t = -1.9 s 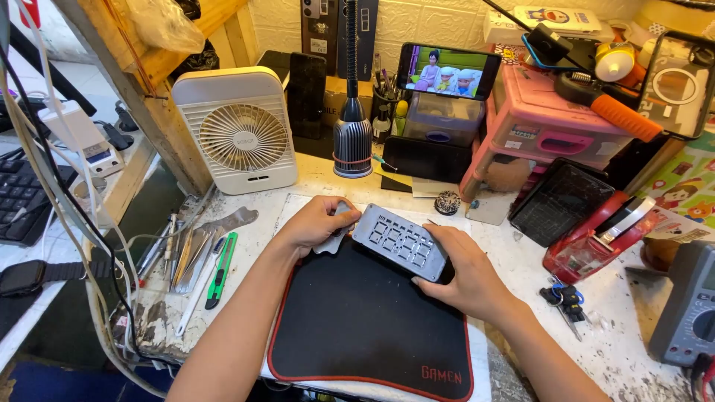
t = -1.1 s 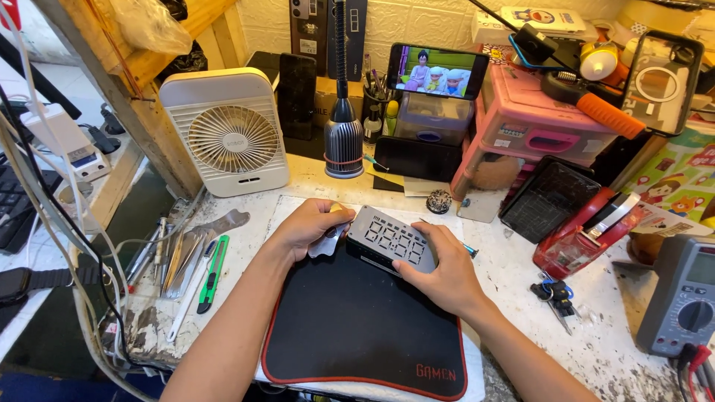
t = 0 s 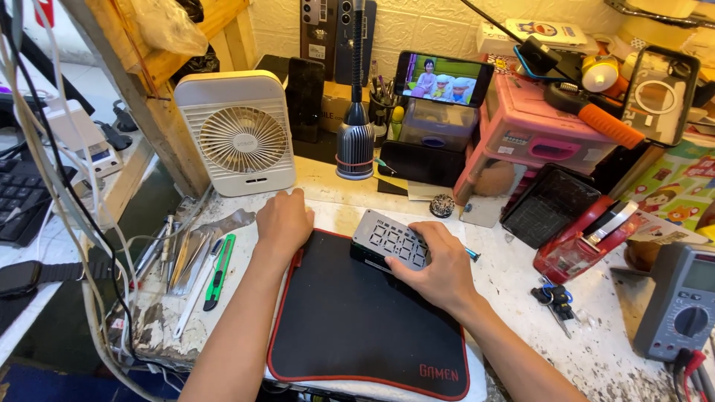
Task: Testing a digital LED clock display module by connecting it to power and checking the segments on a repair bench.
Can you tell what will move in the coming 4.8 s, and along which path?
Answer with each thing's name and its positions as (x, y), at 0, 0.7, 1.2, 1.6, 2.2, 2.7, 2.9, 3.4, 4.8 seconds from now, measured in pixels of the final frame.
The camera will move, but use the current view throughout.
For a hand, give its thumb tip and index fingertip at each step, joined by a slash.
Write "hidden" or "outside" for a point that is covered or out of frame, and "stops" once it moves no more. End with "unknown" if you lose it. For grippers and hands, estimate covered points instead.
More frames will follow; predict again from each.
grey digit faceplate: (394, 241) (395, 246) (394, 247) (394, 247) (395, 248) (393, 247) (394, 247) (393, 248) (351, 201)
small blue screwdriver: (471, 254) (471, 254) (471, 254) (471, 254) (471, 254) (471, 254) (471, 254) (446, 237) (465, 242)
left hand: (311, 214)/(298, 203) (374, 263)/(373, 215) (371, 264)/(369, 214) (370, 261)/(369, 213) (372, 262)/(368, 216) (369, 263)/(370, 213) (367, 263)/(370, 211) (362, 265)/(365, 216) (338, 222)/(321, 187)
right hand: (390, 260)/(411, 229) (408, 281)/(413, 221) (409, 282)/(415, 219) (409, 284)/(416, 221) (408, 284)/(422, 221) (407, 283)/(423, 224) (406, 283)/(424, 225) (466, 245)/(473, 236) (460, 250)/(466, 240)

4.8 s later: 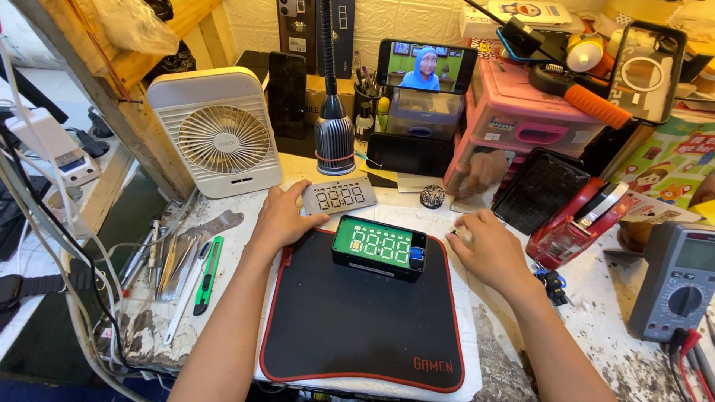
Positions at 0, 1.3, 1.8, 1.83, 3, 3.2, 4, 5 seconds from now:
black clock housing: (379, 256) (381, 251) (379, 251) (380, 251) (380, 251) (379, 251) (406, 252) (407, 253)
green LED display circuit board: (378, 245) (376, 249) (376, 249) (376, 249) (375, 250) (374, 250) (403, 243) (405, 242)
left hand: (327, 219)/(308, 184) (347, 215)/(340, 223) (345, 217)/(337, 223) (345, 217)/(337, 223) (347, 217)/(340, 223) (345, 218)/(341, 222) (375, 280)/(372, 224) (379, 277)/(373, 228)
right hand: (451, 241)/(456, 230) (415, 271)/(413, 223) (415, 272)/(413, 224) (415, 272)/(413, 224) (415, 264)/(425, 233) (415, 253)/(416, 245) (436, 236)/(437, 235) (435, 228)/(432, 241)

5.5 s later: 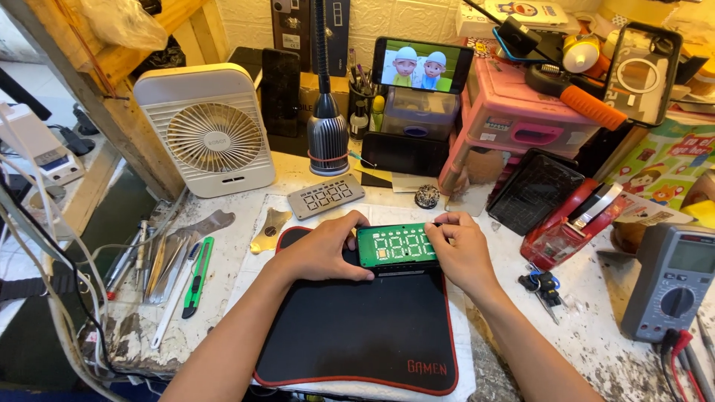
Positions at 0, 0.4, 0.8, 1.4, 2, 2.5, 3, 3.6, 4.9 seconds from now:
left hand: (372, 280)/(367, 229) (373, 280)/(368, 229) (375, 279)/(367, 231) (376, 279)/(367, 232) (373, 282)/(369, 232) (373, 282)/(368, 233) (373, 267)/(371, 217) (295, 223)/(268, 209) (293, 205)/(281, 206)
right hand: (428, 228)/(431, 251) (429, 227)/(430, 254) (430, 228)/(437, 258) (432, 228)/(436, 255) (430, 228)/(436, 255) (433, 229)/(435, 255) (438, 224)/(433, 248) (439, 223)/(429, 240) (443, 221)/(435, 238)

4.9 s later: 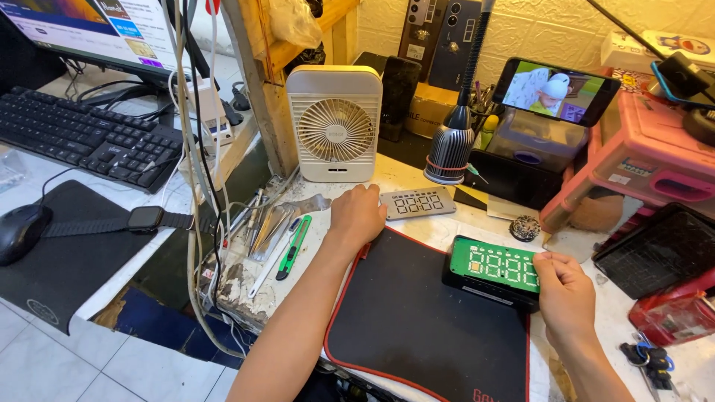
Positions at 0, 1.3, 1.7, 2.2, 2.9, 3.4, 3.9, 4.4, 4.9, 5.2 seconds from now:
black clock housing: (492, 279) (493, 281) (494, 282) (491, 280) (486, 280) (484, 277) (481, 281) (481, 281) (475, 283) (475, 282)
green LED display circuit board: (496, 265) (497, 267) (498, 268) (494, 266) (488, 266) (485, 271) (481, 274) (481, 275) (476, 268) (476, 267)
curved metal tweezers: (264, 231) hidden hidden (401, 291) (385, 286) (408, 290) (415, 282) (427, 277) (439, 254) (447, 248)
left hand: (384, 205)/(372, 203) (268, 241)/(265, 242) (293, 231)/(288, 234) (388, 303)/(393, 306) (369, 315)/(377, 277) (418, 292)/(422, 282) (426, 283)/(429, 283) (439, 280)/(434, 284) (449, 259)/(441, 267) (450, 255)/(443, 266)
right hand: (540, 257)/(526, 274) (537, 264)/(524, 278) (542, 261)/(538, 292) (538, 261)/(535, 289) (532, 260)/(521, 282) (532, 262)/(519, 279) (522, 270)/(518, 289) (524, 271)/(514, 287) (518, 266)/(506, 286) (517, 264)/(504, 283)

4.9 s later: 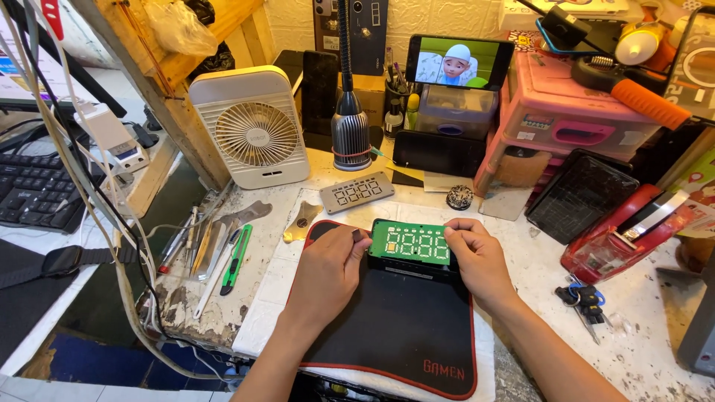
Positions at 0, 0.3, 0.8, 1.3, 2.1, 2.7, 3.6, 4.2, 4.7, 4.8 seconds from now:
black clock housing: (412, 257) (411, 256) (414, 257) (412, 257) (412, 256) (408, 260) (408, 266) (401, 266) stops
curved metal tweezers: (359, 236) (367, 229) (389, 224) (371, 222) (356, 220) (363, 233) (371, 223) (355, 220) (349, 243) (348, 247)
left hand: (369, 239)/(366, 248) (371, 235)/(369, 246) (387, 235)/(378, 246) (377, 231)/(370, 245) (366, 227)/(364, 245) (369, 236)/(368, 252) (378, 232)/(379, 238) (354, 228)/(351, 232) (354, 285)/(365, 225) (379, 303)/(371, 226)
right hand: (448, 232)/(441, 254) (446, 231)/(437, 251) (447, 230)/(437, 249) (448, 233)/(439, 254) (421, 279)/(444, 255) (439, 234)/(435, 255) (432, 237)/(442, 265) (430, 239)/(441, 264) (432, 238)/(427, 261) (432, 238)/(423, 258)

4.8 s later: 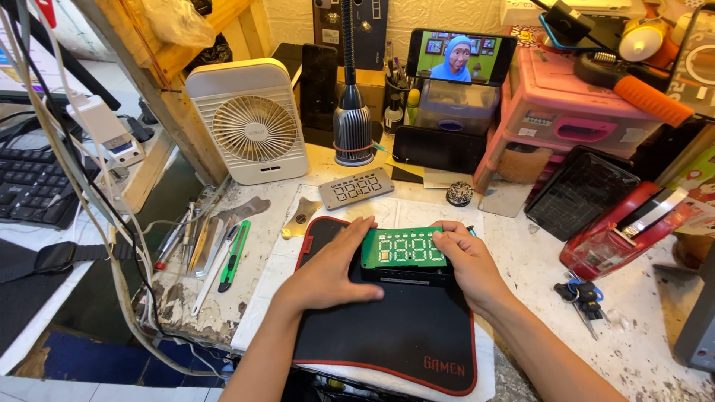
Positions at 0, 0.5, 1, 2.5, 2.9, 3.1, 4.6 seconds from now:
green LED display circuit board: (404, 248) (425, 238) (425, 233) (414, 231) (406, 225) (405, 227) (401, 247)
curved metal tweezers: (346, 241) (338, 263) stops
left hand: (379, 299)/(372, 222) (377, 289)/(374, 231) (379, 291)/(375, 230) (383, 228)/(389, 209) (374, 217)/(384, 211) (363, 206)/(382, 209) (365, 221)/(373, 213)
right hand: (433, 234)/(424, 254) (460, 226)/(449, 243) (459, 225)/(445, 231) (446, 224)/(423, 226) (438, 222)/(418, 219) (440, 224)/(422, 218) (408, 263)/(390, 225)

